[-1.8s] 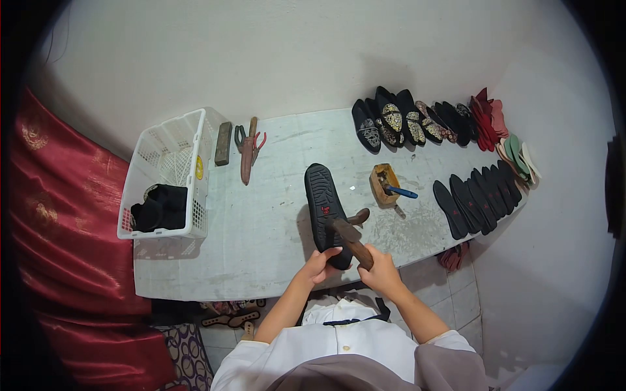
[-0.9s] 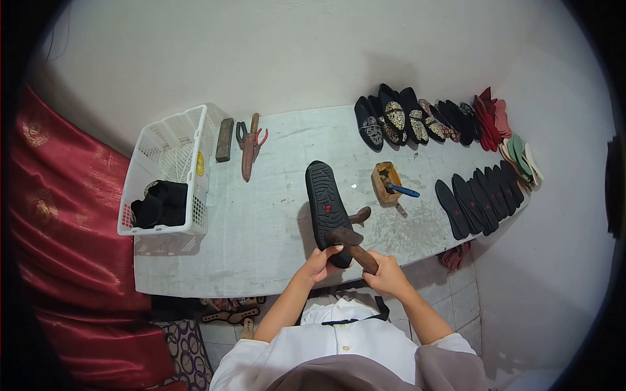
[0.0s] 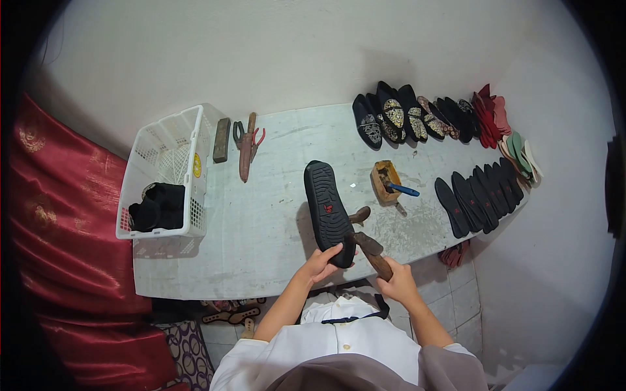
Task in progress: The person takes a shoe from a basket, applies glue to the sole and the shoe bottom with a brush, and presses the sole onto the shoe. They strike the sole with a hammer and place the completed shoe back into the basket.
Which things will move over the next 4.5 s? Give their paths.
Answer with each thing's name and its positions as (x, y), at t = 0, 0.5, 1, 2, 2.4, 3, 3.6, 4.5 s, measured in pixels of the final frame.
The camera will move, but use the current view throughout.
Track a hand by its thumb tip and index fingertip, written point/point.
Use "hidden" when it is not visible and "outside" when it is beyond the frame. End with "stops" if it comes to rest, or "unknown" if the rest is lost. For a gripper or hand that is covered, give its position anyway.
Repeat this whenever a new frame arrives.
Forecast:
wooden-handled hammer: (376, 257) (375, 272) (384, 276) (354, 202) (344, 193) (344, 191) (348, 185) (355, 180)
left hand: (341, 244)/(349, 240) (330, 238)/(349, 239) (333, 239)/(350, 238) (332, 241)/(350, 237) (331, 239)/(350, 236) (332, 239)/(351, 236) (341, 246)/(352, 234) (344, 245)/(351, 229)
right hand: (378, 278)/(380, 266) (377, 289)/(377, 277) (387, 292)/(384, 280) (354, 224)/(353, 208) (350, 218)/(349, 204) (350, 216)/(347, 199) (352, 210)/(350, 196) (361, 206)/(362, 193)

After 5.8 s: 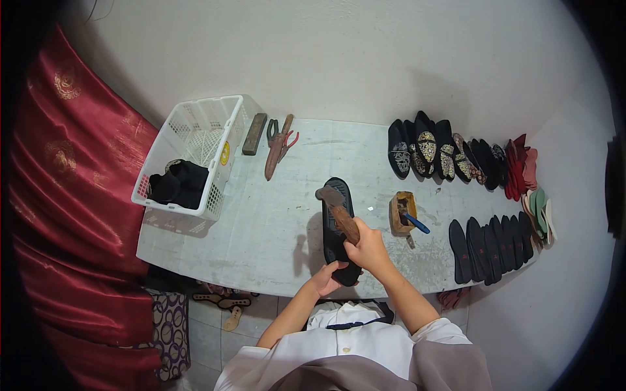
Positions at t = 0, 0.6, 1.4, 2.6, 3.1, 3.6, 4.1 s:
black loafer with ribbed sole: (338, 233) (339, 230) (340, 231) (340, 232) (338, 232) (329, 226) (317, 207)
wooden-handled hammer: (342, 216) (356, 227) (472, 234) (432, 247) stops
left hand: (345, 262)/(355, 257) (346, 262)/(356, 257) (346, 264)/(357, 258) (346, 263)/(353, 260) (341, 264)/(347, 264) (325, 254)/(334, 257) (306, 254)/(311, 245)
right hand: (350, 241)/(350, 227) (359, 251)/(363, 238) (462, 243)/(463, 248) (332, 181)/(340, 179) (332, 181)/(336, 186) (329, 170)/(338, 179) (329, 143)/(326, 144)

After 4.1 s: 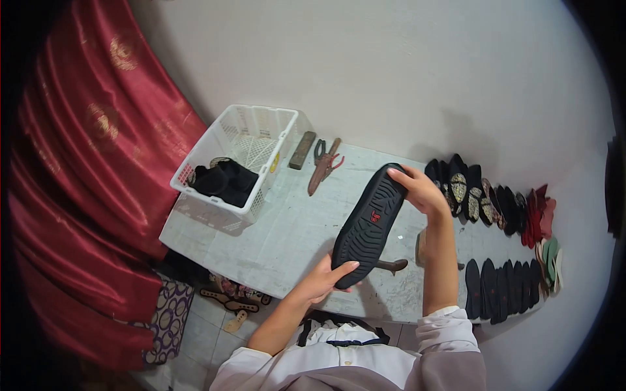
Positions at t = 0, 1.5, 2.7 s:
black loafer with ribbed sole: (371, 224) (220, 177) (223, 160)
left hand: (355, 262)/(358, 257) (193, 158)/(202, 163) (214, 161)/(209, 160)
right hand: (390, 171)/(384, 172) (258, 203)/(225, 191) (237, 166)/(219, 157)

